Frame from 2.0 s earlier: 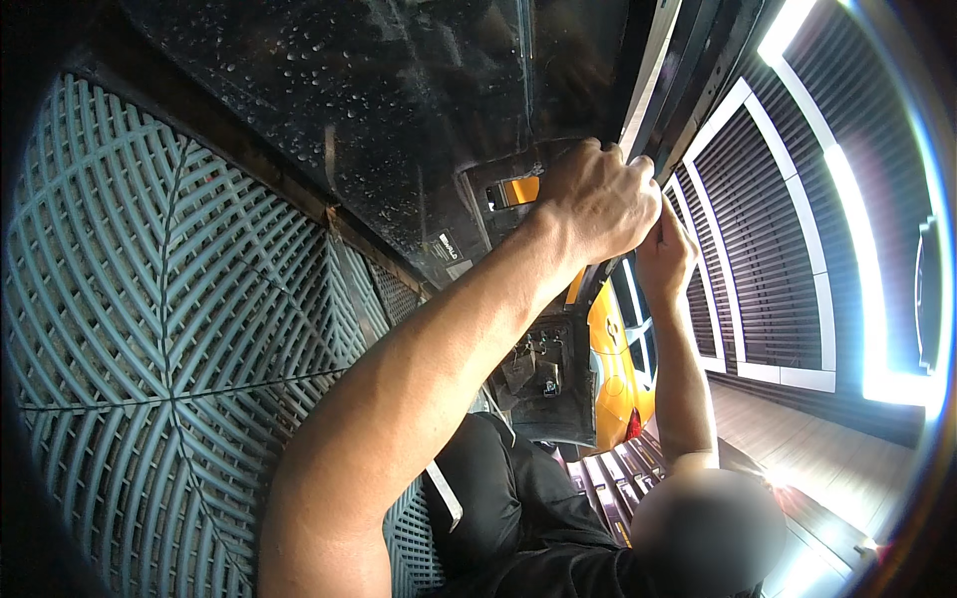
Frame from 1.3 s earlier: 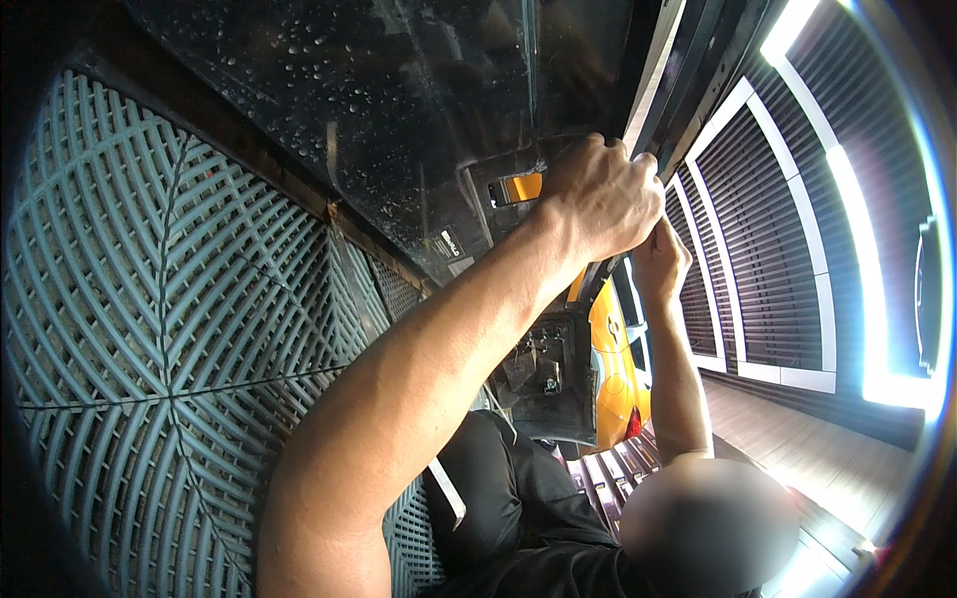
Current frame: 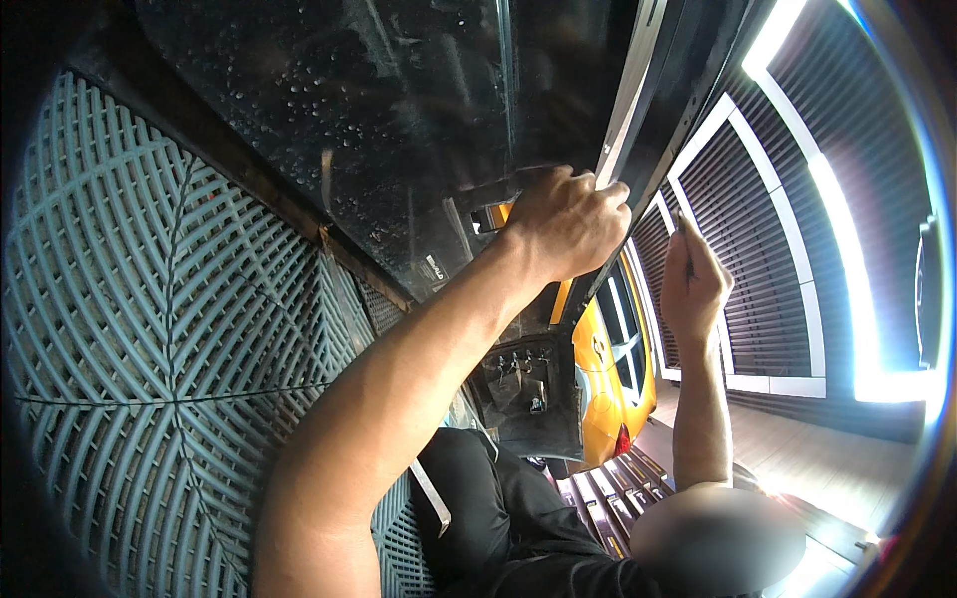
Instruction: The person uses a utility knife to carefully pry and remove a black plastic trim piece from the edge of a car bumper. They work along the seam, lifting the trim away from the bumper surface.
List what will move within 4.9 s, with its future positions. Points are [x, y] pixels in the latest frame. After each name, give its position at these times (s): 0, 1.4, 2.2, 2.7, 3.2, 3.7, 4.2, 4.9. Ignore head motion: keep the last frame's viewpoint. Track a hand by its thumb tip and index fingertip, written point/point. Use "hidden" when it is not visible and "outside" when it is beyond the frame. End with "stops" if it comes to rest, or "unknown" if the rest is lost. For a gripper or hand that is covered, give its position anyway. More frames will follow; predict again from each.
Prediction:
slim utility knife: [685, 239] [681, 187] [669, 200] [656, 219] [642, 232] [635, 249] [630, 259] [685, 333]
left hand: [603, 217]/[602, 217] [605, 219]/[603, 213] [610, 215]/[600, 216] [611, 215]/[602, 214] [611, 215]/[600, 213] [612, 215]/[602, 212] [610, 215]/[596, 215] [655, 214]/[631, 191]
right hand: [677, 242]/[681, 219] [670, 174]/[666, 154] [662, 192]/[661, 169] [648, 211]/[650, 191] [638, 223]/[638, 206] [629, 238]/[628, 220] [624, 247]/[626, 228] [678, 333]/[679, 318]

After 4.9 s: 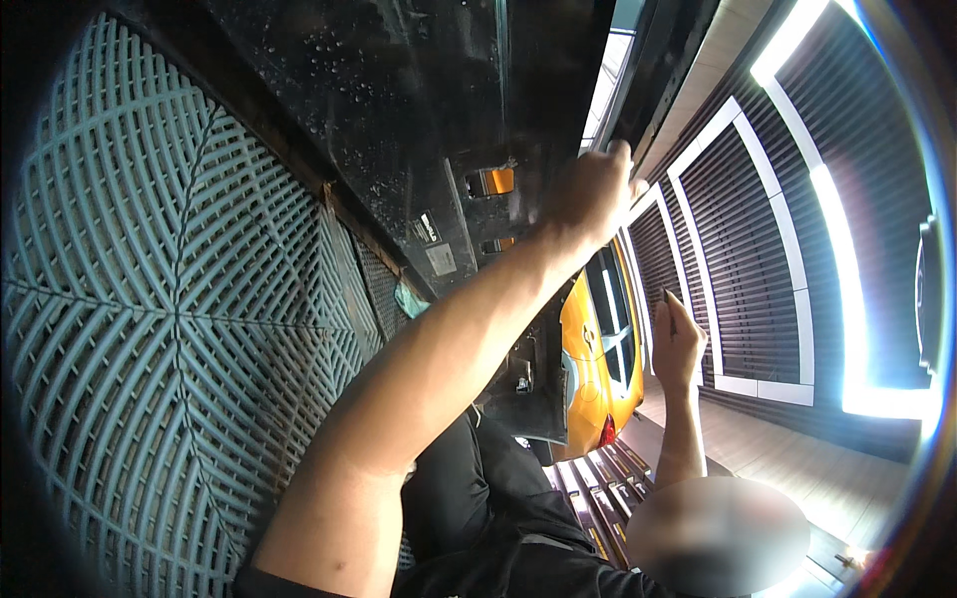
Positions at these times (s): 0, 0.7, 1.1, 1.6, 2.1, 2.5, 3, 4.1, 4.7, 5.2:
slim utility knife: [670, 311] [682, 379] [671, 371] [686, 306] [669, 167] [662, 144] [648, 180] [636, 209] [644, 186] [633, 204]
left hand: [642, 188]/[620, 166] [628, 153]/[617, 152] [626, 158]/[617, 162] [619, 163]/[610, 161] [619, 163]/[610, 156] [619, 163]/[610, 155] [614, 161]/[608, 162] [614, 168]/[602, 164] [614, 162]/[604, 154] [614, 163]/[602, 156]
right hand: [663, 310]/[665, 296] [678, 376]/[680, 358] [672, 380]/[672, 358] [679, 315]/[685, 277] [662, 186]/[665, 156] [659, 168]/[663, 140] [637, 199]/[647, 177] [624, 217]/[633, 194] [633, 192]/[642, 171] [627, 214]/[635, 193]

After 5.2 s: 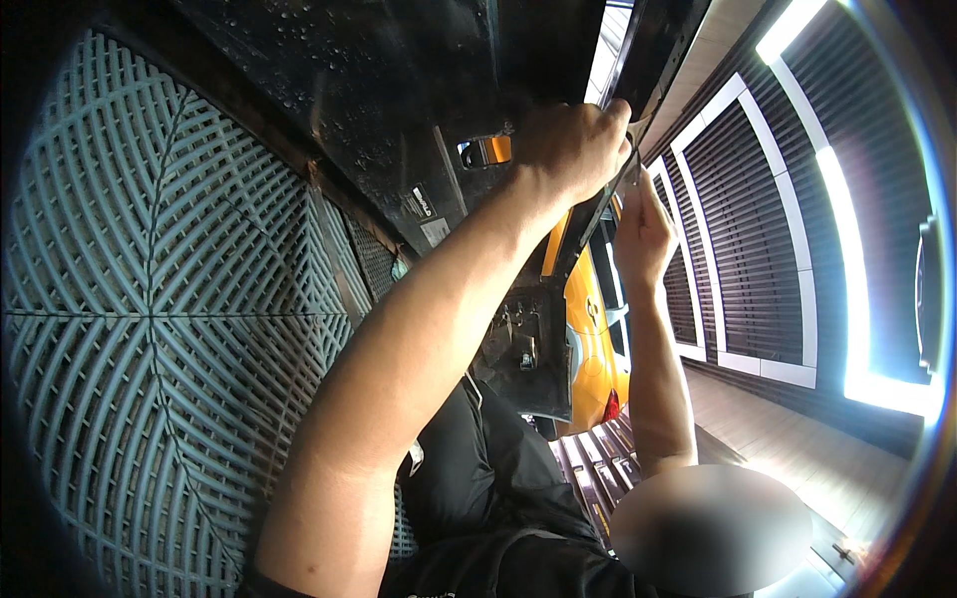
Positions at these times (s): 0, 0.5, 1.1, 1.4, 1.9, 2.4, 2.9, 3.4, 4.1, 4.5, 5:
right hand: [633, 188]/[641, 166] [637, 173]/[646, 150] [629, 180]/[635, 158] [632, 196]/[637, 170] [635, 171]/[643, 144] [628, 193]/[632, 171] [639, 179]/[646, 155] [634, 180]/[639, 156] [629, 197]/[631, 177] [631, 197]/[634, 177] [644, 182]/[648, 159]

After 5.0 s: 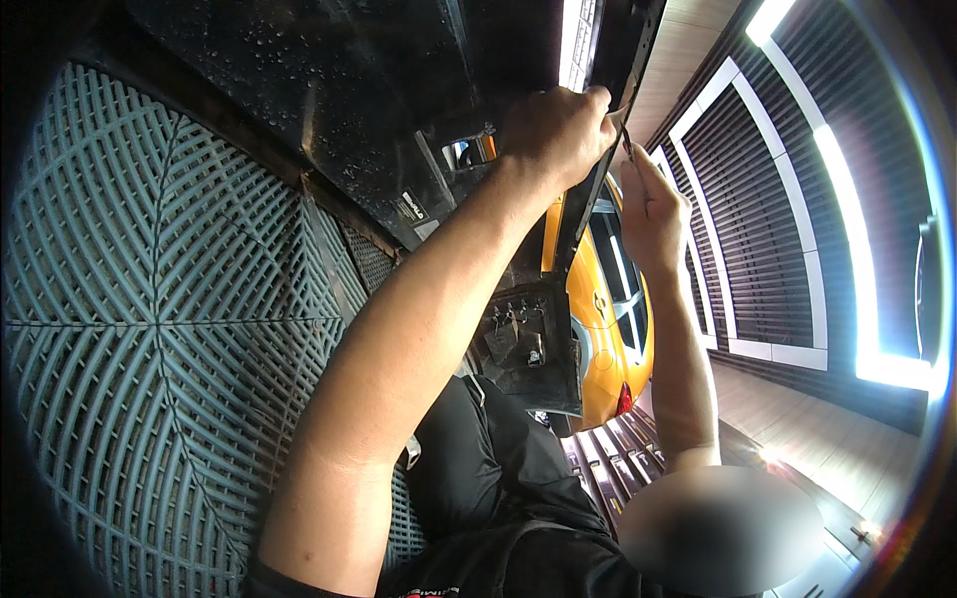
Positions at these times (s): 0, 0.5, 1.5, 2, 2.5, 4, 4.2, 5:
slim utility knife: [631, 155] [628, 148] [627, 164] [620, 175] [622, 175] [646, 259] [643, 195] [656, 117]
left hand: [610, 121]/[593, 115] [608, 120]/[590, 115] [601, 123]/[593, 111] [611, 129]/[589, 126] [608, 137]/[586, 140] [595, 92]/[580, 125] [599, 98]/[582, 131] [613, 160]/[609, 141]
right hand: [629, 169]/[632, 147] [624, 160]/[628, 136] [621, 175]/[624, 149] [623, 194]/[625, 174] [621, 191]/[621, 176] [643, 280]/[645, 253] [639, 221]/[645, 195] [651, 144]/[659, 110]

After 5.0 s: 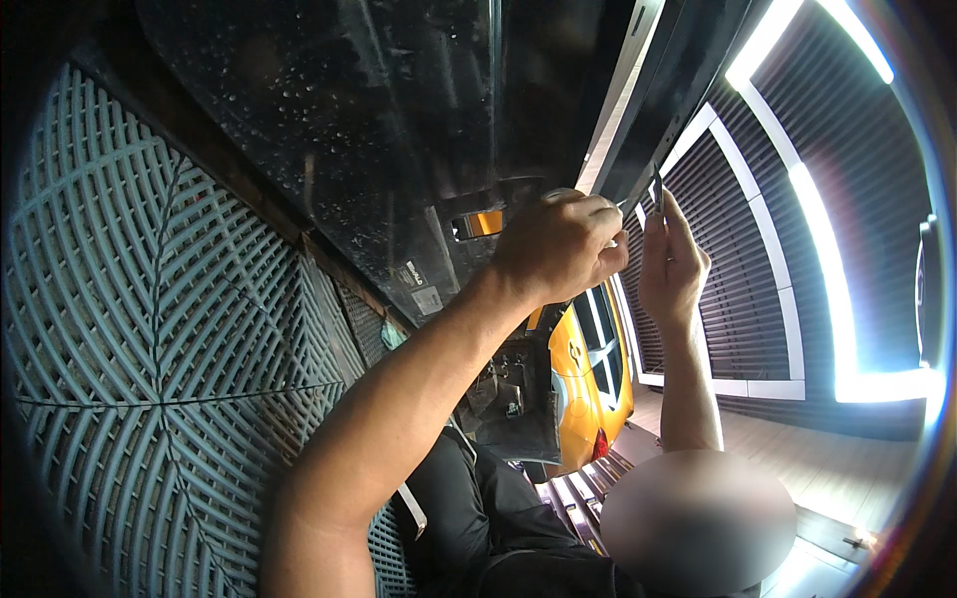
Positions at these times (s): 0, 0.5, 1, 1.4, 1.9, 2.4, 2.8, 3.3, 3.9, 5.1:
slim utility knife: [658, 194] [656, 189] [652, 197] [640, 210] [646, 246] [712, 300] [667, 212] [646, 193] [634, 191] [634, 188]
thin whitish strip of trim tape: [621, 206] [616, 204] [621, 201] [613, 199] [613, 209] [626, 163] [625, 158] stops
left hand: [617, 238]/[613, 219] [615, 232]/[603, 227] [608, 226]/[596, 227] [605, 220]/[589, 222] [608, 217]/[595, 212] [649, 179]/[618, 161] [635, 168]/[616, 160] [629, 173]/[610, 158] [623, 170]/[605, 154] [618, 168]/[601, 156]
right hand: [652, 220]/[662, 187] [652, 210]/[661, 177] [641, 216]/[652, 186] [627, 225]/[637, 195] [633, 266]/[646, 238] [696, 327]/[711, 292] [659, 242]/[669, 208] [641, 210]/[653, 175] [625, 207]/[637, 179] [625, 206]/[638, 175]

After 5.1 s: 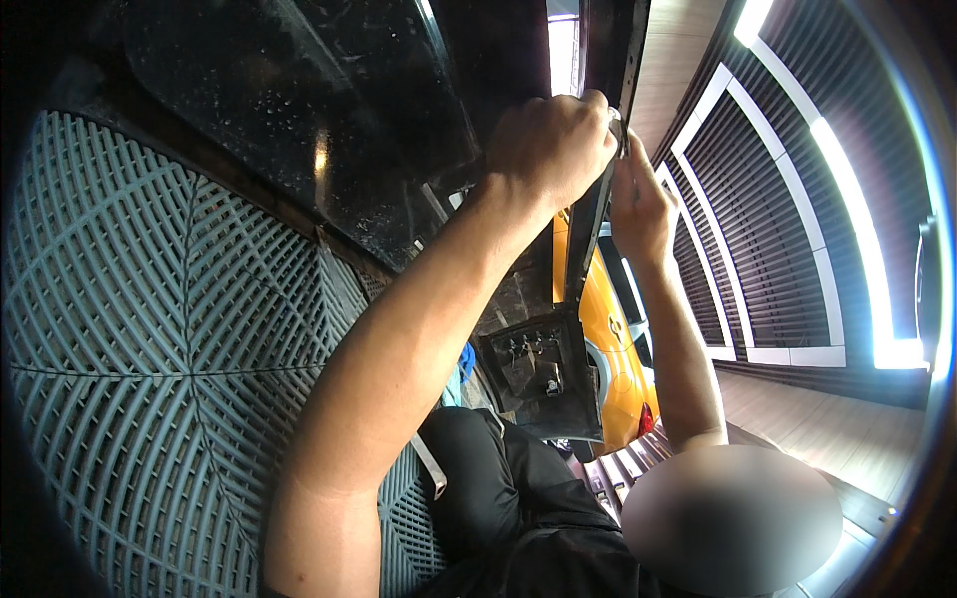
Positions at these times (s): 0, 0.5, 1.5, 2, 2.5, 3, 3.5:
slim utility knife: [627, 147] [631, 166] [626, 197] [626, 168] [621, 164] [616, 214] [635, 253]
thin whitish strip of trim tape: [613, 115] [605, 122] [604, 120] [602, 128] [601, 126] [598, 125] [595, 146]
left hand: [602, 128]/[585, 119] [599, 131]/[583, 124] [597, 134]/[582, 127] [598, 141]/[585, 130] [595, 142]/[582, 131] [598, 147]/[583, 140] [601, 163]/[586, 167]
right hand: [621, 166]/[629, 133] [625, 189]/[632, 156] [619, 220]/[630, 188] [619, 189]/[628, 156] [616, 186]/[624, 153] [610, 230]/[620, 198] [629, 268]/[636, 239]

